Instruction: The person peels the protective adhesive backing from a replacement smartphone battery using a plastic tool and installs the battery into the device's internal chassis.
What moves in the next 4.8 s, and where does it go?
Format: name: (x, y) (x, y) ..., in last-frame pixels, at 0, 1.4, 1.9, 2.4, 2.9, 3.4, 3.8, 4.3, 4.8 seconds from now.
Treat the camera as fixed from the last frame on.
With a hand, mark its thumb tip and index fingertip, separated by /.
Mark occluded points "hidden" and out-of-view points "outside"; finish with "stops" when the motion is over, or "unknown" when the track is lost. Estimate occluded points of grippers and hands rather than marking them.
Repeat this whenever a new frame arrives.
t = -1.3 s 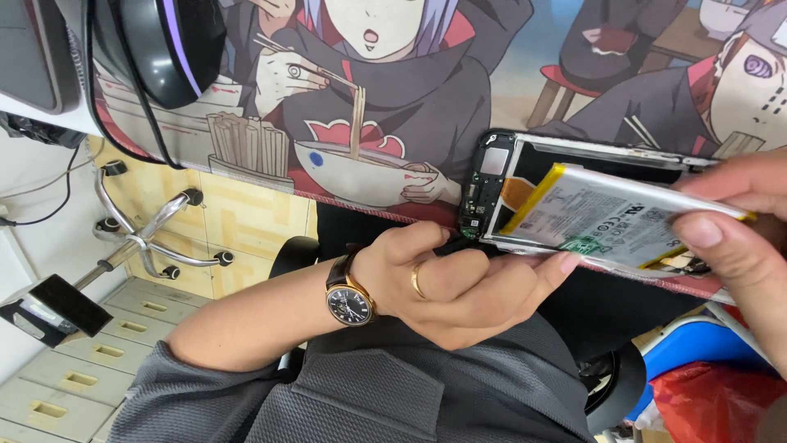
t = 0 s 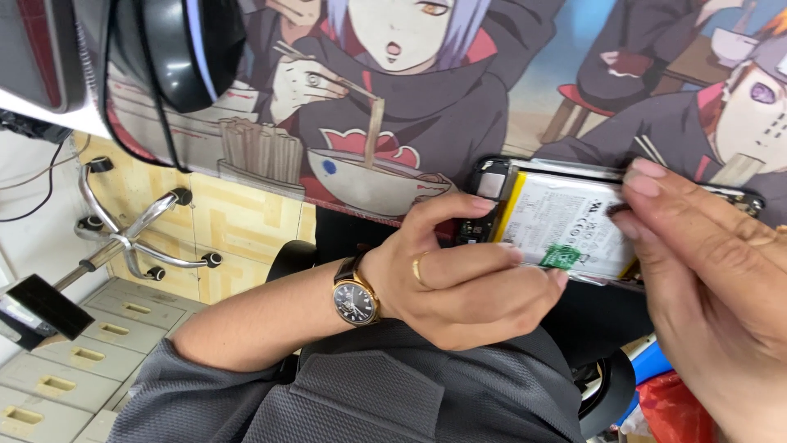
white battery with yellow edges: (569, 226) (595, 247) (574, 259) (567, 263) (568, 253) (590, 219) (587, 202) (594, 170) (595, 164)
open black phone chassis: (609, 230) (622, 248) stops
left hand: (553, 284)/(550, 285) (587, 267)/(613, 172) (596, 300)/(631, 163) (539, 339)/(579, 213) (522, 303)/(558, 199) (592, 300)/(573, 160) (580, 253)/(567, 148) (578, 215)/(559, 121) (556, 183)/(565, 114)
right hand: (624, 220)/(633, 184) (662, 256)/(685, 196) (610, 307)/(614, 217) (629, 326)/(630, 238) (636, 326)/(619, 228) (588, 267)/(649, 204) (593, 237)/(636, 187) (604, 183)/(623, 149) (618, 158)/(611, 145)

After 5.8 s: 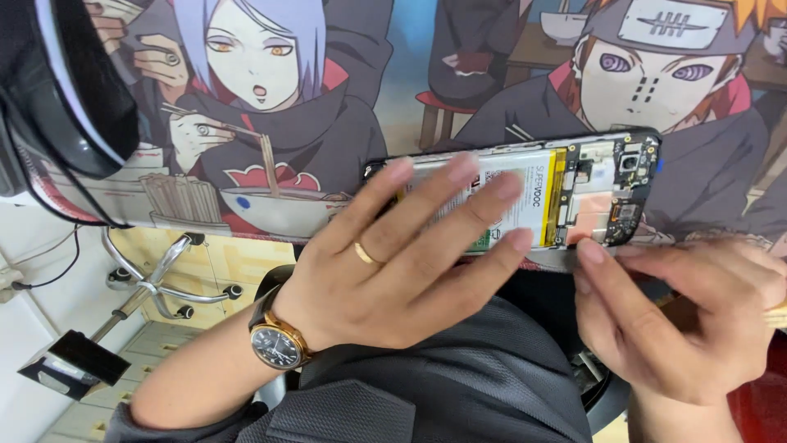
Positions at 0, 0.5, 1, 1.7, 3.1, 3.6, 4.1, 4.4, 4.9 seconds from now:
white battery with yellow edges: (482, 203) (462, 233) (475, 239) (468, 234) (460, 363) (528, 421) stops
open black phone chassis: (514, 199) (509, 238) (505, 242) (498, 234) (492, 361) (555, 414) stops
light blue phone midframe: hidden hidden hidden hidden hidden hidden (534, 40) (540, 50) (522, 102)
shallow box holding phone back cover: hidden hidden hidden hidden hidden hidden (409, 286) (398, 343) (398, 343)
left hand: (514, 270)/(524, 226) (472, 286)/(516, 245) (510, 297)/(531, 256) (520, 288)/(536, 248) (451, 369)/(461, 302) (347, 340)/(313, 312) (378, 271)/(306, 231) (406, 238)/(311, 183) (401, 247)/(344, 199)
right hand: (596, 260)/(586, 249) (549, 309)/(548, 275) (570, 306)/(576, 282) (574, 297)/(550, 273) unknown

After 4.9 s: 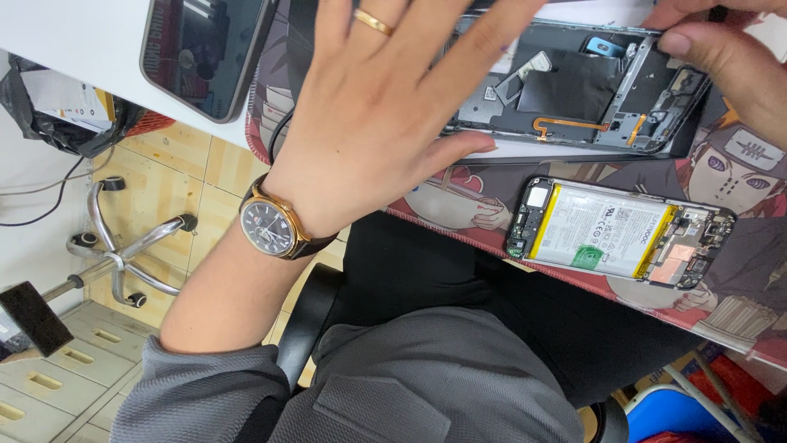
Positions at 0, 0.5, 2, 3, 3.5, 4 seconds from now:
light blue phone midframe: (575, 86) (582, 109) (556, 198) hidden hidden (661, 127)
shallow box holding phone back cover: (566, 80) (566, 80) (566, 80) (566, 80) (576, 92) (608, 84)
left hand: (481, 141)/outside (473, 155)/(565, 14) (427, 165)/(493, 130) (420, 215)/(515, 114) (430, 183)/(496, 92) (490, 158)/(512, 40)
right hand: (667, 32)/(656, 28) (680, 67)/(667, 60) (672, 265)/(662, 202) unknown

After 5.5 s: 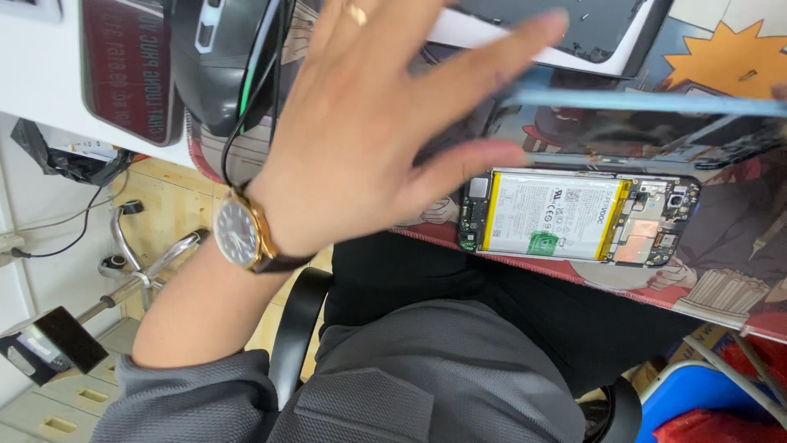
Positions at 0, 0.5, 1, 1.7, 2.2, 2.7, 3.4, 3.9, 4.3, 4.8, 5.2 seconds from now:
light blue phone midframe: (639, 129) (565, 203) (559, 219) (602, 201) (637, 202) (644, 183) (639, 197) (630, 200) (619, 203) (620, 217) (617, 225)
left hand: (531, 155)/(547, 71) (492, 260)/(513, 152) (490, 240)/(531, 185) (524, 235)/(541, 142) (560, 218)/(577, 139) (528, 191)/(544, 124) (576, 212)/(591, 148) (591, 215)/(595, 162) (594, 216)/(573, 194) (592, 229)/(586, 169) (588, 244)/(543, 244)
right hand: (736, 188)/(734, 149) (656, 271)/(637, 253) (612, 279)/(634, 265) (599, 264)/(622, 230) (590, 241)/(610, 209) (587, 269)/(608, 215) (595, 283)/(613, 228) (595, 271)/(611, 230) (623, 249)/(618, 231) (611, 259)/(610, 248) (582, 267)/(589, 255)

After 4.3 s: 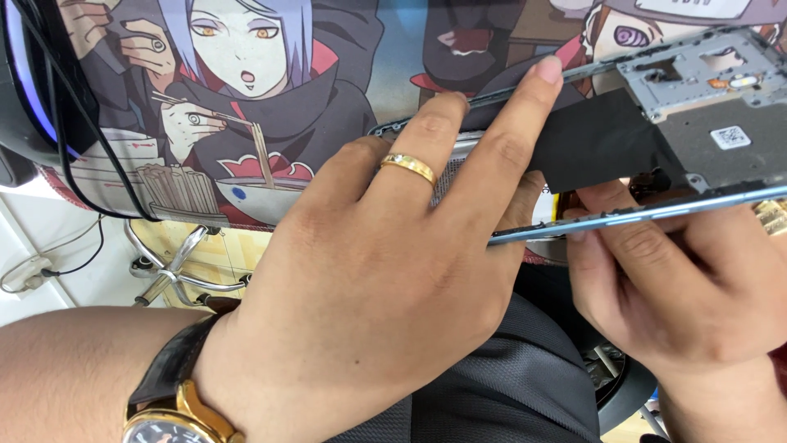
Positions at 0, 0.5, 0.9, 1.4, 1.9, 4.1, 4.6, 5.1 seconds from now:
light blue phone midframe: (590, 141) (588, 164) (583, 177) (583, 186) (586, 159) (515, 161) (449, 152) (571, 151)
left hand: (537, 177)/(512, 147) (528, 201)/(518, 112) (524, 222)/(479, 221) (531, 214)/(489, 199) (485, 201)/(470, 195) (362, 237)/(390, 132) (360, 270)/(344, 143) (431, 221)/(444, 85)
right hand: (611, 195)/(604, 173) (592, 213)/(592, 198) (551, 231)/(561, 214) (541, 235)/(563, 245) (561, 228)/(569, 260) unknown

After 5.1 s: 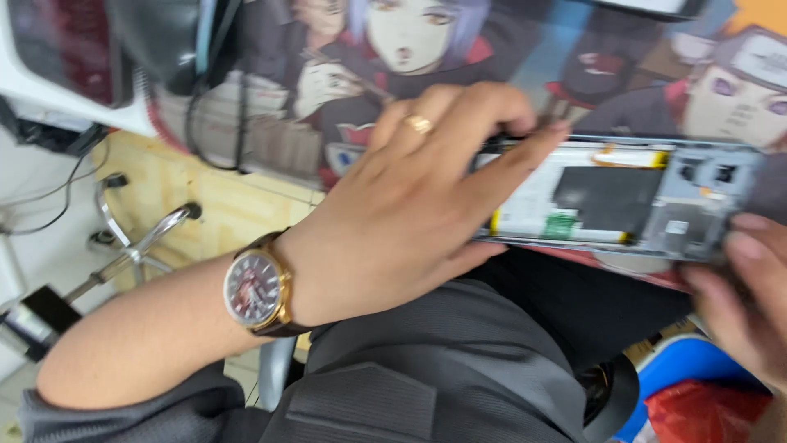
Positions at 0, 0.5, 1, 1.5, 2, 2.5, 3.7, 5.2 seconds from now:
white battery with yellow edges: (566, 193) (566, 193) (566, 193) (566, 193) (572, 183) (566, 194) hidden (746, 216)
open black phone chassis: (590, 197) (590, 197) (590, 197) (590, 197) (611, 184) (609, 189) (785, 241) outside
light blue phone midframe: (609, 197) (610, 196) (595, 194) (621, 171) (617, 185) (616, 187) outside outside
left hand: (490, 237)/(557, 130) (551, 243)/(581, 141) (546, 239)/(542, 136) (512, 240)/(534, 171) (510, 241)/(556, 216) (499, 236)/(521, 203) (701, 203)/outside (745, 212)/outside
right hand: (698, 275)/(740, 246) (670, 263)/(745, 138) (661, 263)/(710, 137) unknown

